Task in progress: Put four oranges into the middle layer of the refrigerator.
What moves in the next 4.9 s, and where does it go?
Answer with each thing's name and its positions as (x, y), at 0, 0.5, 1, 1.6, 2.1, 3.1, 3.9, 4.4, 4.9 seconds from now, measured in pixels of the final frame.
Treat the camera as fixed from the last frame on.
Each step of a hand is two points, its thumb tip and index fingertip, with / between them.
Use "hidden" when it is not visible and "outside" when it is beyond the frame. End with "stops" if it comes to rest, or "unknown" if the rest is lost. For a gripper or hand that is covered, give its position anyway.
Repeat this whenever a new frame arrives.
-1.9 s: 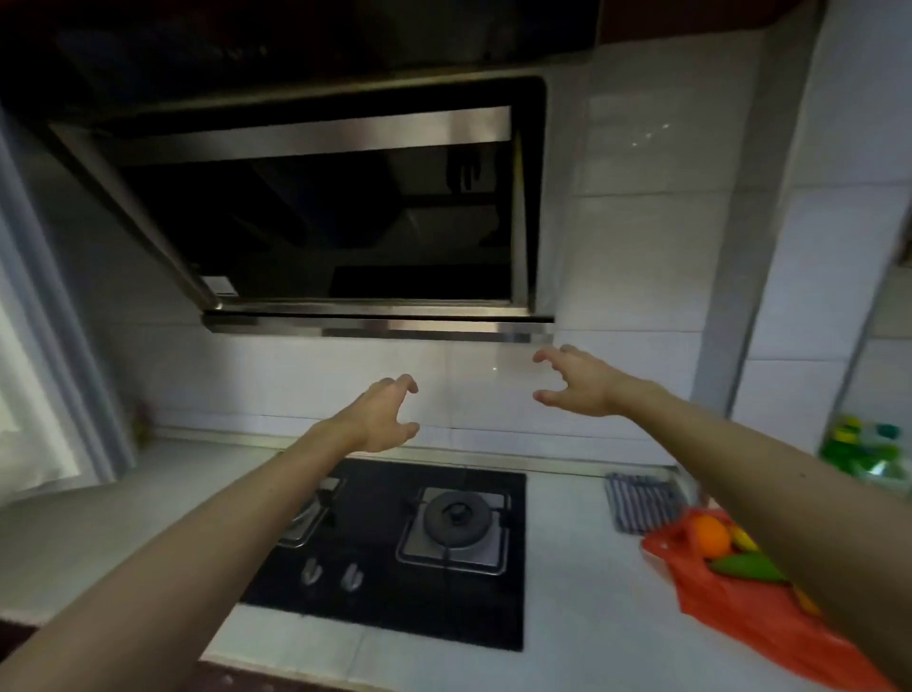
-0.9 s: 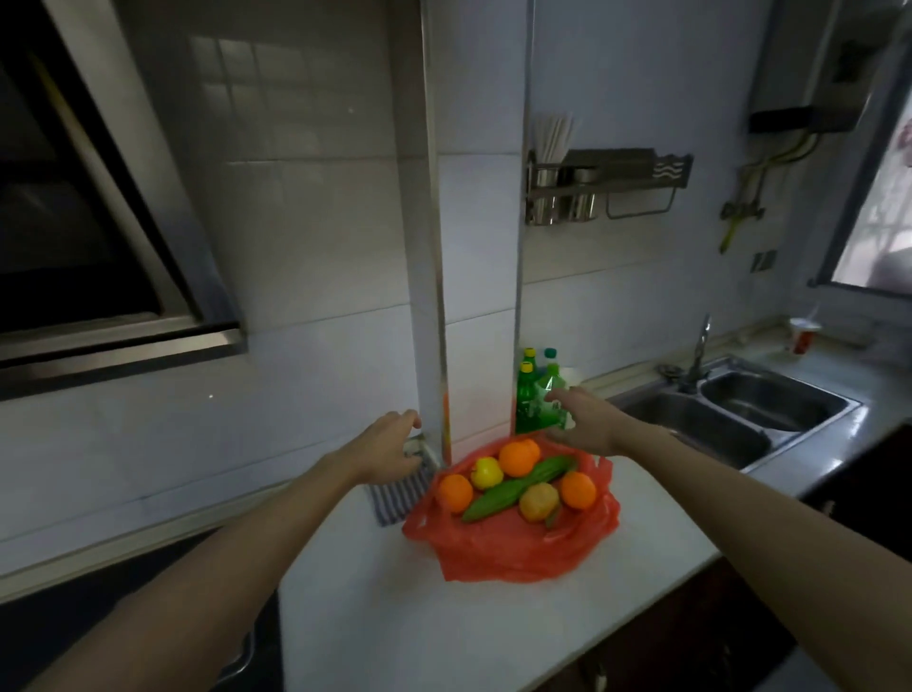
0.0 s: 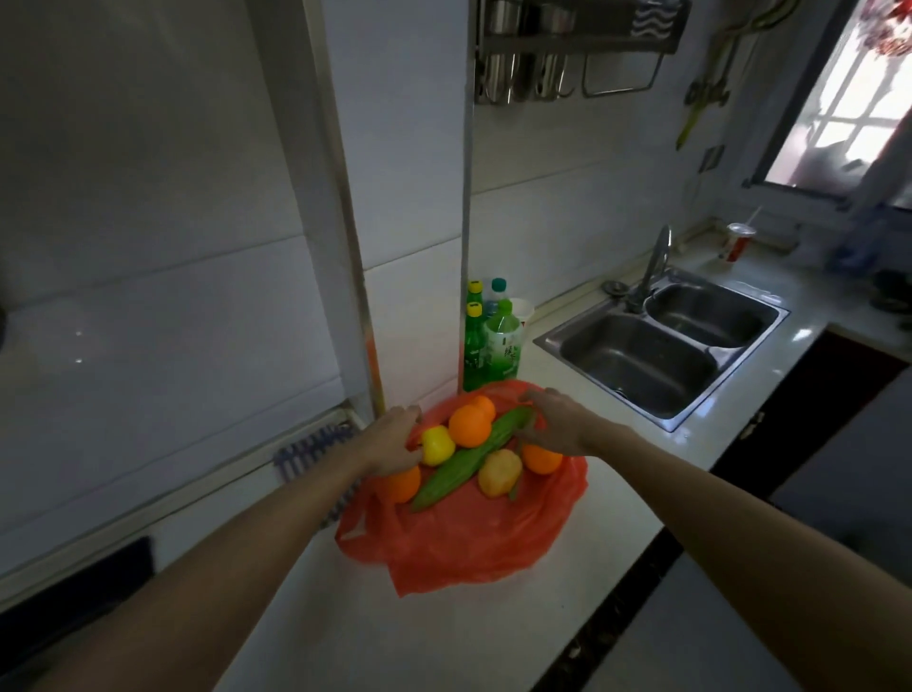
orange: (399, 482) (399, 482) (403, 474) (402, 478) (404, 475) (176, 623) hidden hidden hidden
orange: (469, 425) (469, 425) (470, 422) (465, 427) (467, 423) (293, 489) hidden hidden hidden
left hand: (425, 450)/(419, 423) (413, 464)/(414, 436) (416, 474)/(406, 437) (418, 490)/(400, 443) (424, 477)/(401, 433) (230, 636)/(155, 583) unknown
right hand: (517, 430)/(512, 393) (499, 431)/(497, 397) (471, 432)/(465, 399) (464, 438)/(452, 401) (468, 432)/(452, 404) (310, 515)/(265, 471) unknown

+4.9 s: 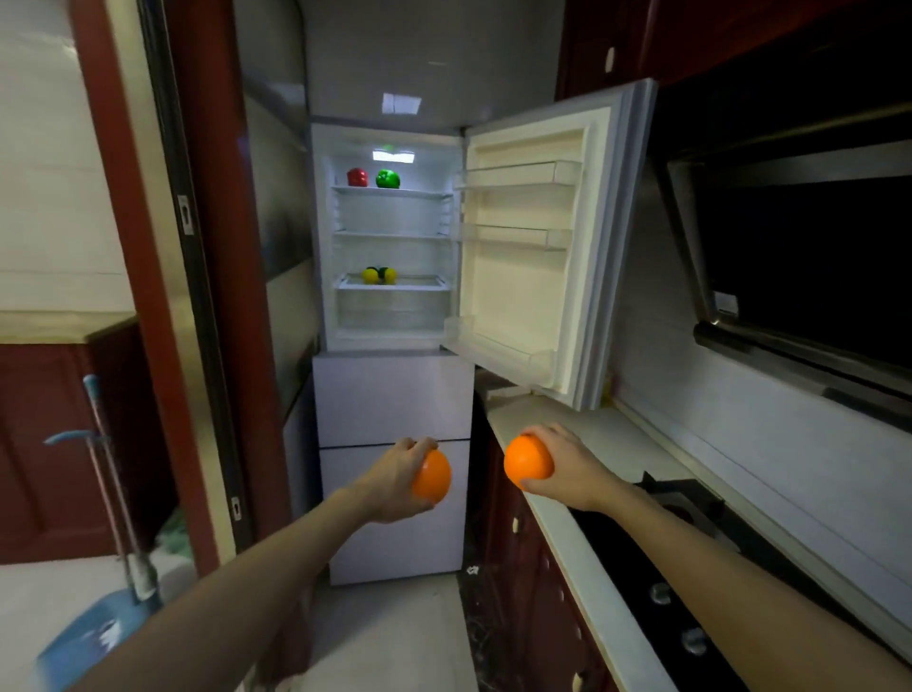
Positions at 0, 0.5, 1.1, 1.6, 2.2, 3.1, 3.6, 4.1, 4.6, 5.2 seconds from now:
orange: (428, 475) (416, 400) (407, 354) (376, 327) (345, 302) (355, 272) (360, 256) (362, 247) (364, 223) (370, 218)
orange: (529, 461) (502, 392) (495, 363) (462, 335) (423, 302) (412, 271) (412, 262) (406, 248) (399, 224) (394, 222)
left hand: (436, 505)/(436, 441) (422, 429)/(418, 380) (412, 379)/(403, 337) (382, 350)/(375, 314) (353, 327)/(351, 292) (359, 291)/(355, 263) (362, 275)/(356, 249) (365, 264)/(358, 239) (366, 237)/(362, 215) (376, 229)/(370, 211)
right hand: (519, 481)/(520, 431) (496, 408)/(493, 369) (491, 378)/(487, 346) (457, 346)/(457, 318) (417, 314)/(420, 287) (406, 281)/(408, 258) (407, 270)/(409, 248) (401, 256)/(405, 234) (395, 233)/(399, 212) (390, 228)/(395, 211)

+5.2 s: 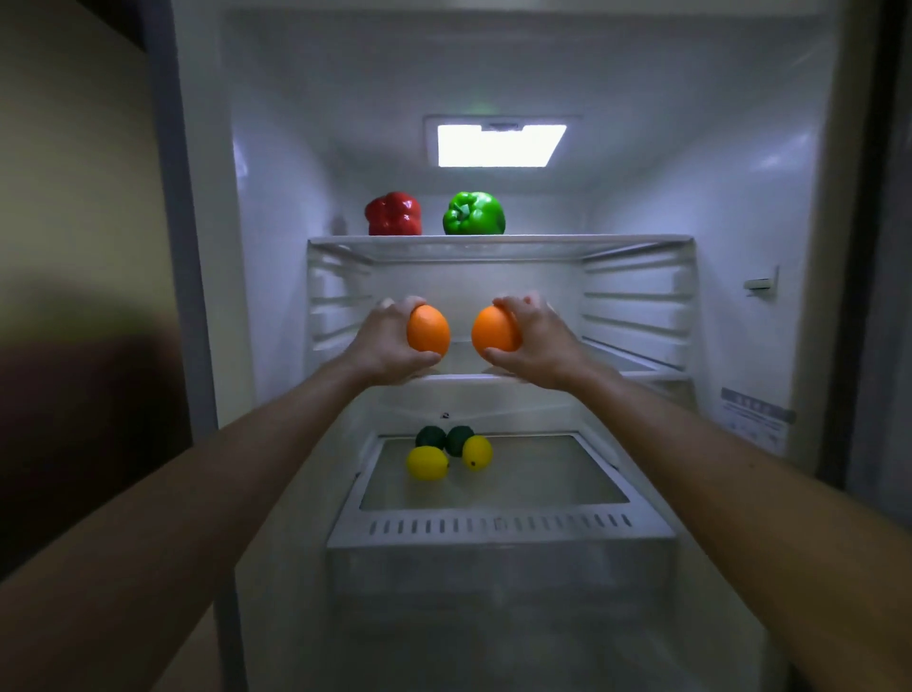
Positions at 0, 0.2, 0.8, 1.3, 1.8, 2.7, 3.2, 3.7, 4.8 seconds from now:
left hand: (441, 356)/(425, 303) (448, 352)/(432, 301) (452, 345)/(432, 303) (449, 346)/(429, 293) (448, 343)/(421, 291) (440, 358)/(403, 290) (460, 470)/(417, 368) (439, 607)/(388, 454) unknown
right hand: (483, 350)/(496, 298) (480, 342)/(495, 296) (480, 336)/(490, 297) (479, 335)/(491, 293) (490, 334)/(509, 289) (520, 378)/(535, 306) (576, 495)/(575, 377) (641, 570)/(628, 419) unknown

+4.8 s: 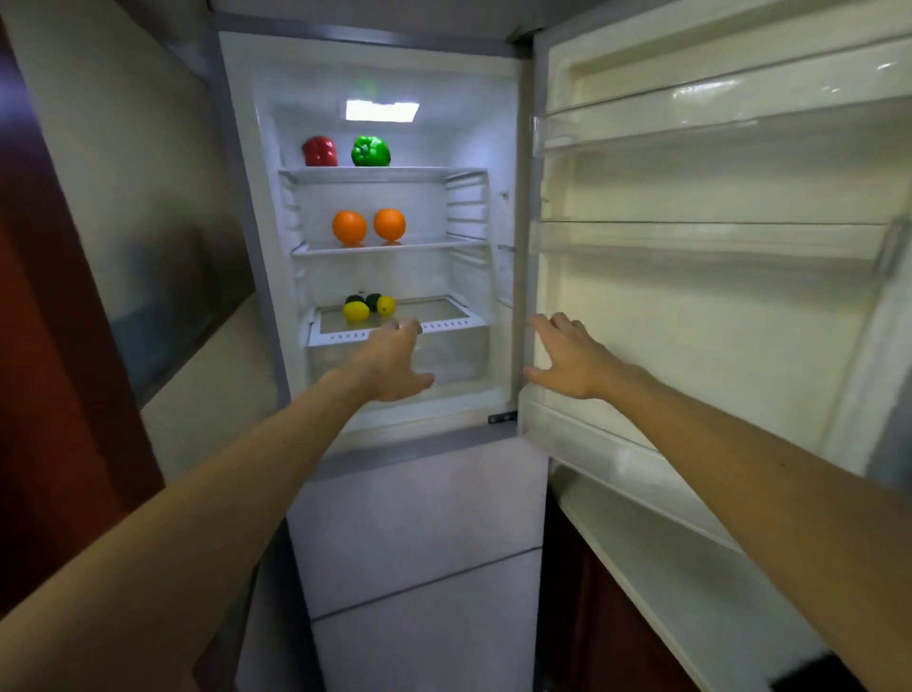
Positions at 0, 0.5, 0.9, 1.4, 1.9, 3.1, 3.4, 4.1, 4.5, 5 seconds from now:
left hand: (437, 375)/(418, 330) (548, 392)/(529, 341) (683, 411)/(659, 350) outside outside unknown
right hand: (527, 368)/(529, 317) (652, 380)/(658, 322) (834, 413)/(837, 341) outside unknown

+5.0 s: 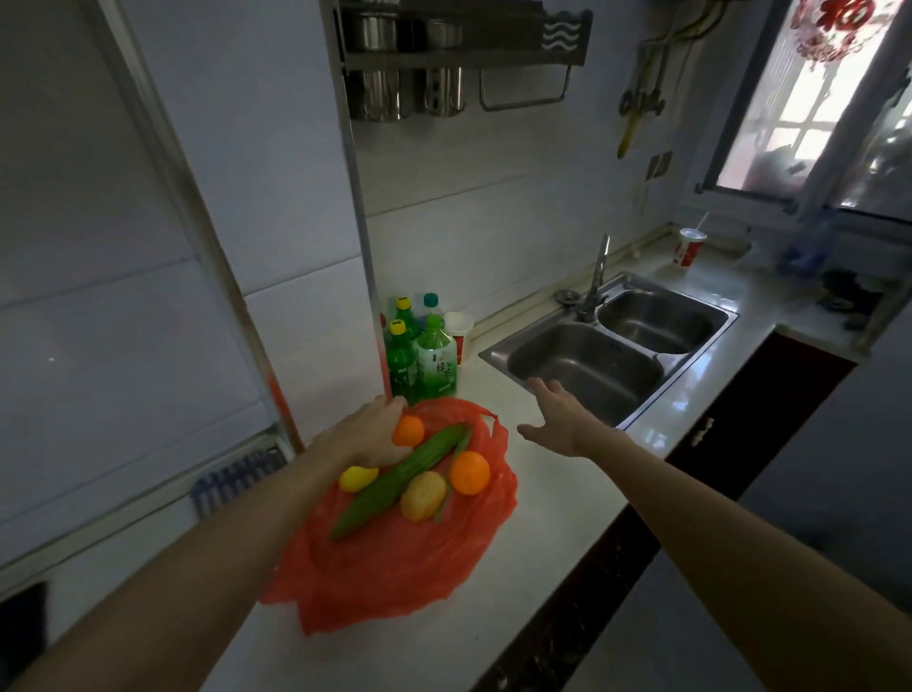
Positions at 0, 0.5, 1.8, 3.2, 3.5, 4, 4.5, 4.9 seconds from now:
small orange: (408, 431) (408, 431) (410, 432) (377, 408) (355, 416) (207, 491) outside hidden
orange: (469, 472) (469, 472) (469, 467) (450, 405) (437, 394) (351, 411) (136, 528) outside
left hand: (413, 450)/(404, 409) (406, 459)/(396, 420) (414, 446)/(408, 408) (388, 423)/(378, 388) (371, 434)/(349, 396) (237, 515)/(207, 456) outside unknown
right hand: (514, 427)/(525, 379) (496, 456)/(503, 413) (466, 483)/(462, 438) (450, 425)/(439, 380) (440, 417)/(424, 367) (359, 439)/(330, 380) (159, 573)/(88, 490) outside

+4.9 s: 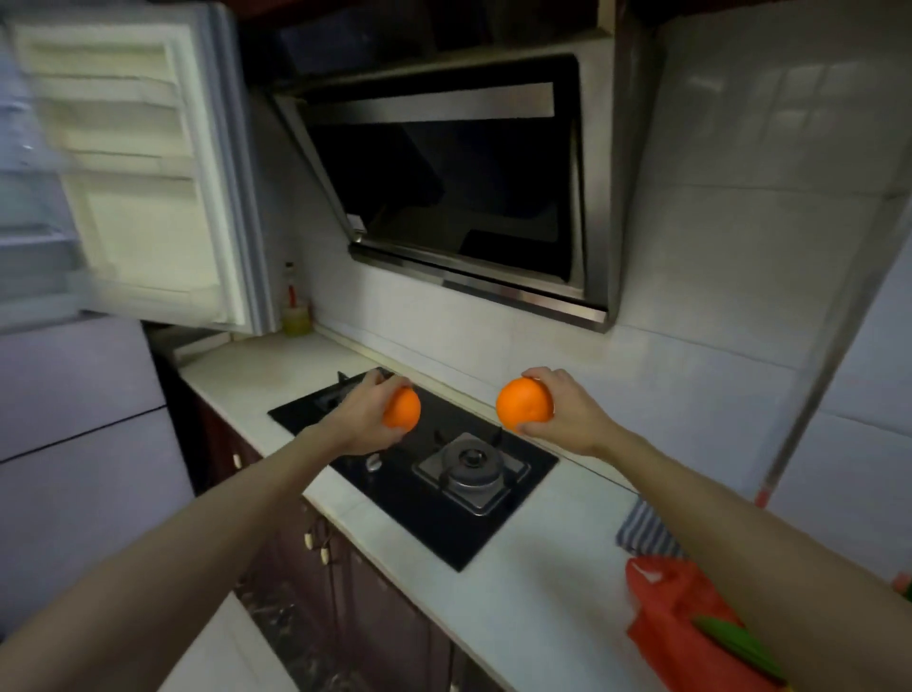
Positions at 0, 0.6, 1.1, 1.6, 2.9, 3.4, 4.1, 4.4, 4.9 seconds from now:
small orange: (400, 408) (202, 391) (69, 385) outside outside outside outside outside outside
orange: (523, 405) (342, 371) (223, 345) (113, 316) (43, 289) outside outside outside outside
left hand: (407, 432)/(409, 381) (212, 413)/(216, 360) (84, 410)/(81, 355) outside outside outside outside outside outside
right hand: (515, 428)/(523, 372) (331, 392)/(341, 335) (213, 368)/(220, 312) (107, 337)/(103, 289) (44, 307)/(26, 263) outside outside outside outside

